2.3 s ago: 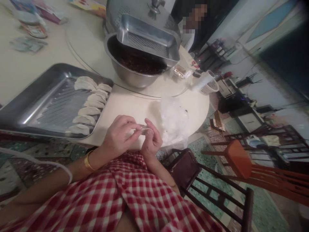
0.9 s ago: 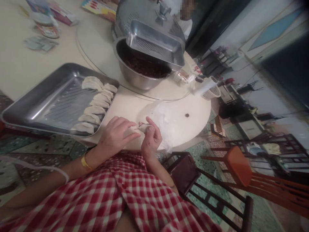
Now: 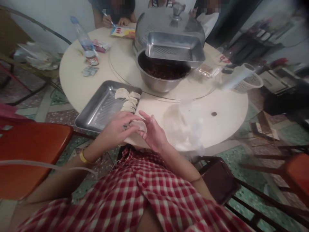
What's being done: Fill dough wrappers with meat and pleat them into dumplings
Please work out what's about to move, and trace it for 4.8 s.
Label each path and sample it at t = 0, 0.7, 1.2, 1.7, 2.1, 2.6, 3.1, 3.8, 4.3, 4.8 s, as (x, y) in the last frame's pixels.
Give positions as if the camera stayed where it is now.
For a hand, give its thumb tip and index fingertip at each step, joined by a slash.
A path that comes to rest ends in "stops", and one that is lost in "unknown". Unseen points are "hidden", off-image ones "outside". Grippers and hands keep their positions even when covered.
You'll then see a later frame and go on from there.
pleated dumpling: (139, 126) (137, 123) (131, 123) (113, 104) (118, 99) stops
left hand: (138, 126)/(141, 120) (132, 123)/(134, 120) (128, 122)/(132, 118) (111, 103)/(113, 104) (116, 97)/(117, 98) (118, 99)/(120, 98) (118, 96)/(119, 98) (115, 95)/(117, 94) (112, 103)/(108, 105) (117, 98)/(118, 98)
right hand: (151, 114)/(138, 112) (137, 124)/(133, 116) (132, 126)/(131, 112) (144, 107)/(143, 99) (150, 104)/(149, 100) (150, 104)/(149, 100) (149, 105)/(148, 101) (148, 105)/(146, 101) stops

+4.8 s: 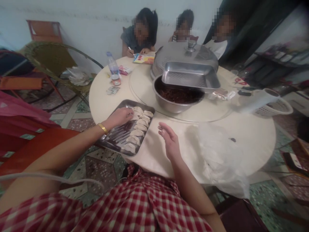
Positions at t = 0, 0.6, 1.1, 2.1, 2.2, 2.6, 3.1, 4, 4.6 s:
left hand: (132, 116)/(133, 115) (134, 115)/(135, 116) (130, 108)/(130, 109) (132, 110)/(131, 110) (132, 111)/(131, 112) (132, 111)/(132, 112) (134, 116)/(136, 116) unknown
right hand: (162, 129)/(160, 125) (162, 130)/(160, 124) (162, 130)/(160, 125) (160, 131)/(158, 126) (160, 131)/(158, 126) (160, 131)/(158, 126) (160, 131)/(157, 126) (250, 197)/(251, 184) (224, 173)/(217, 163)

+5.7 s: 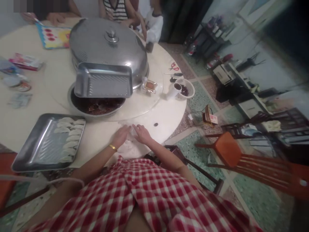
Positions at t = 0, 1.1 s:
thin plastic bag of dough wrappers: (131, 140) (144, 135)
left hand: (124, 133)/(130, 128) (137, 139)/(137, 134)
right hand: (134, 136)/(132, 125) (147, 137)/(143, 126)

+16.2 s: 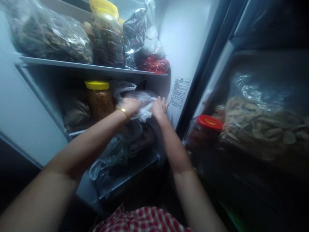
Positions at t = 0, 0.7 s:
left hand: (140, 110)/(137, 108) (147, 113)/(143, 104)
right hand: (153, 106)/(153, 103) (158, 96)/(162, 88)

